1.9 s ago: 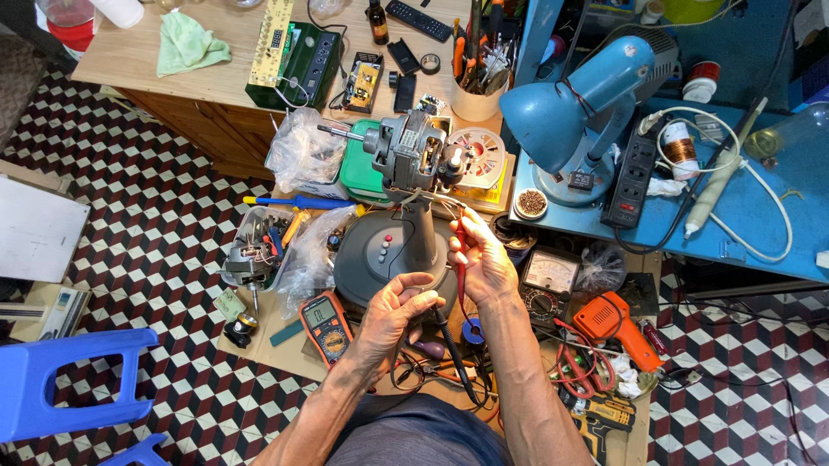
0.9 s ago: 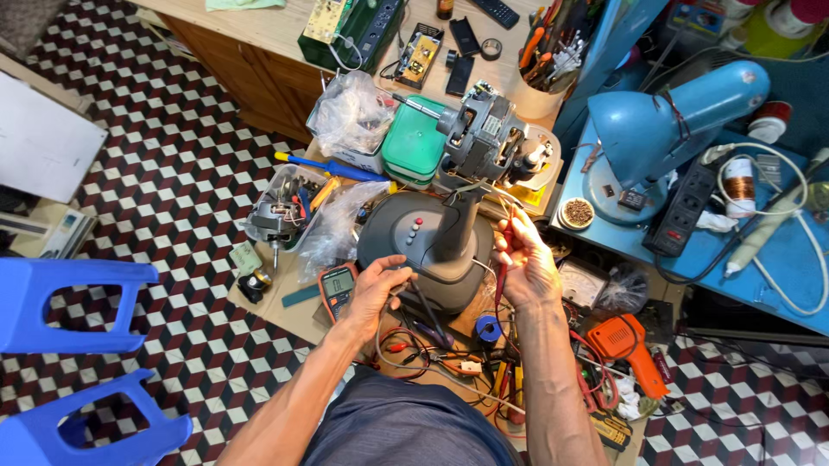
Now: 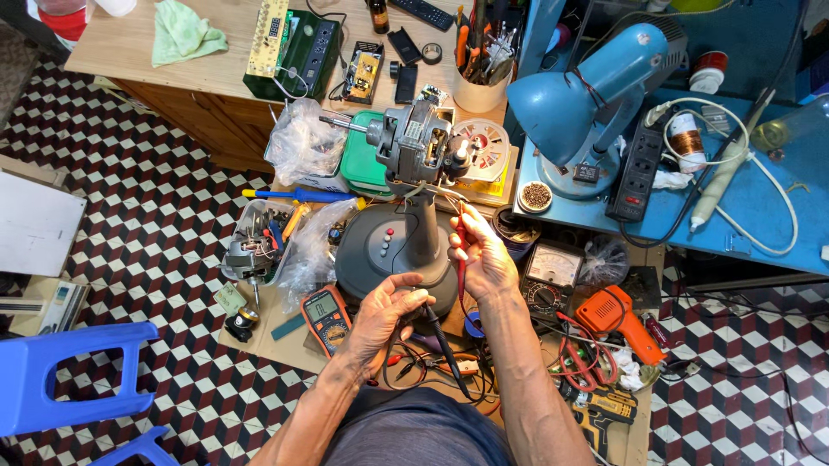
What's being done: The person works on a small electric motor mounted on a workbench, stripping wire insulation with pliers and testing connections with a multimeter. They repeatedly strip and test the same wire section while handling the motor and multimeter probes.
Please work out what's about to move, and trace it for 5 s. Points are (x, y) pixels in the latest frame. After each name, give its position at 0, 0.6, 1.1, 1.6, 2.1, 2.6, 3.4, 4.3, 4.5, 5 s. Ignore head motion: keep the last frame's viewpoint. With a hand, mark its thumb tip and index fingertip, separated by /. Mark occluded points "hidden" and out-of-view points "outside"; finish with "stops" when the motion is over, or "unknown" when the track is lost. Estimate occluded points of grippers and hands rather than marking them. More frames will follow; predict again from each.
red multimeter probe: (461, 268) (460, 264) (460, 256) (464, 252) (464, 251) (459, 252) (460, 259) (481, 237) stops
black multimeter probe: (442, 338) (454, 271) (455, 268) (460, 266) (462, 263) (457, 260) (435, 260) (486, 213) (484, 213) (477, 212)
grey fan power cord: (387, 360) (407, 314) (409, 309) (413, 307) (417, 306) (417, 302) (403, 306) (429, 299) (434, 297) (437, 292)
left hand: (420, 294)/(421, 279) (436, 231)/(436, 213) (440, 226)/(445, 202) (446, 228)/(452, 205) (449, 227)/(452, 204) (445, 221)/(451, 202) (419, 223)/(428, 204) (434, 193)/(441, 212) (437, 193)/(442, 210) (429, 192)/(433, 213)

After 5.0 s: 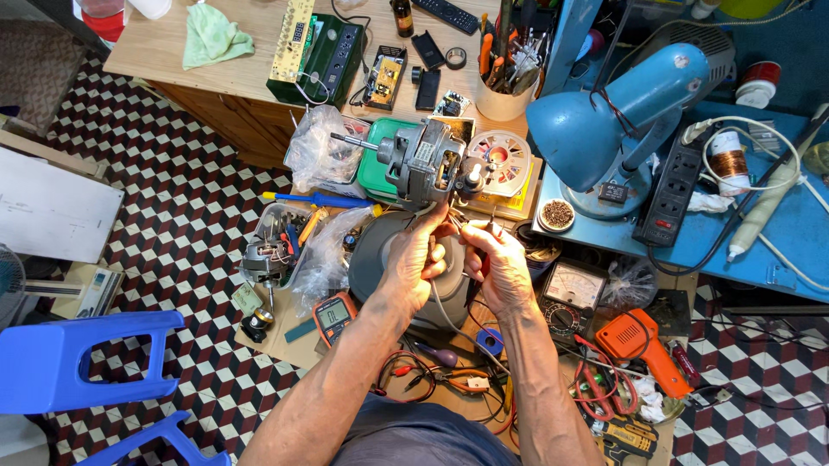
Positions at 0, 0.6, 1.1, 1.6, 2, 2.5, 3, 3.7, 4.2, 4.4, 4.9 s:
red multimeter probe: (490, 255) (494, 247) (481, 264) (479, 265) (480, 266) (484, 252) (484, 250) (473, 306) (473, 279) (482, 250) (454, 251)
black multimeter probe: (491, 230) (482, 278) (485, 232) (482, 236) (483, 236) (481, 269) (476, 273) (464, 307) (462, 305) (456, 296) (458, 292)
grey fan power cord: (444, 313) (440, 314) (439, 314) (438, 311) (440, 311) (426, 316) (405, 323) (420, 320) (423, 332) stops
left hand: (440, 208)/(445, 229) (440, 208)/(441, 222) (441, 211)/(442, 219) (440, 211)/(441, 221) (441, 214)/(441, 225) (439, 223)/(439, 223) (438, 235)/(440, 229) (429, 229)/(438, 228) (431, 233)/(440, 229) stops
right hand: (470, 230)/(466, 230) (466, 235)/(462, 234) (476, 235)/(468, 235) (465, 236)/(457, 239) (469, 234)/(463, 234) (471, 224)/(466, 230) (472, 220)/(471, 223) (471, 272)/(465, 259) (463, 242)/(461, 238) (459, 228)/(461, 225) (429, 227)/(441, 214)

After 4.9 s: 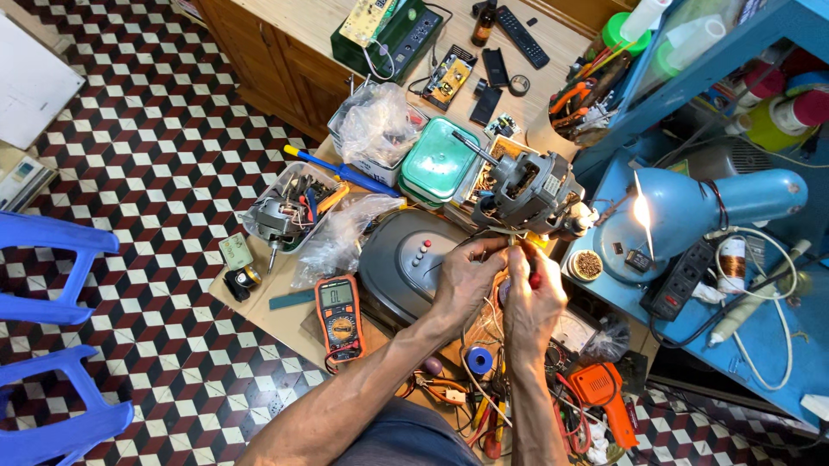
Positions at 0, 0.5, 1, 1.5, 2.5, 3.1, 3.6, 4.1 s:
red multimeter probe: (534, 280) (533, 285) (539, 282) (535, 292) (540, 292) (510, 342) hidden hidden
black multimeter probe: (514, 316) (516, 312) (516, 312) (513, 319) (516, 320) (504, 330) (496, 292) (492, 291)
grey fan power cord: (464, 343) (438, 345) (438, 402) (437, 361) (453, 353) (445, 346) (442, 349) (436, 348)
left hand: (509, 256)/(508, 245) (465, 264)/(468, 263) (445, 324)/(448, 340) (455, 284)/(467, 283) (495, 258)/(497, 258) (485, 257)/(489, 262) (477, 270)/(482, 268) (482, 275)/(481, 271)
right hand: (519, 250)/(527, 240) (527, 245)/(526, 248) (534, 246)/(537, 248) (532, 252)/(532, 249) (537, 255)/(534, 248) (520, 300)/(513, 287) (490, 297)/(483, 290) (486, 296)/(486, 287)

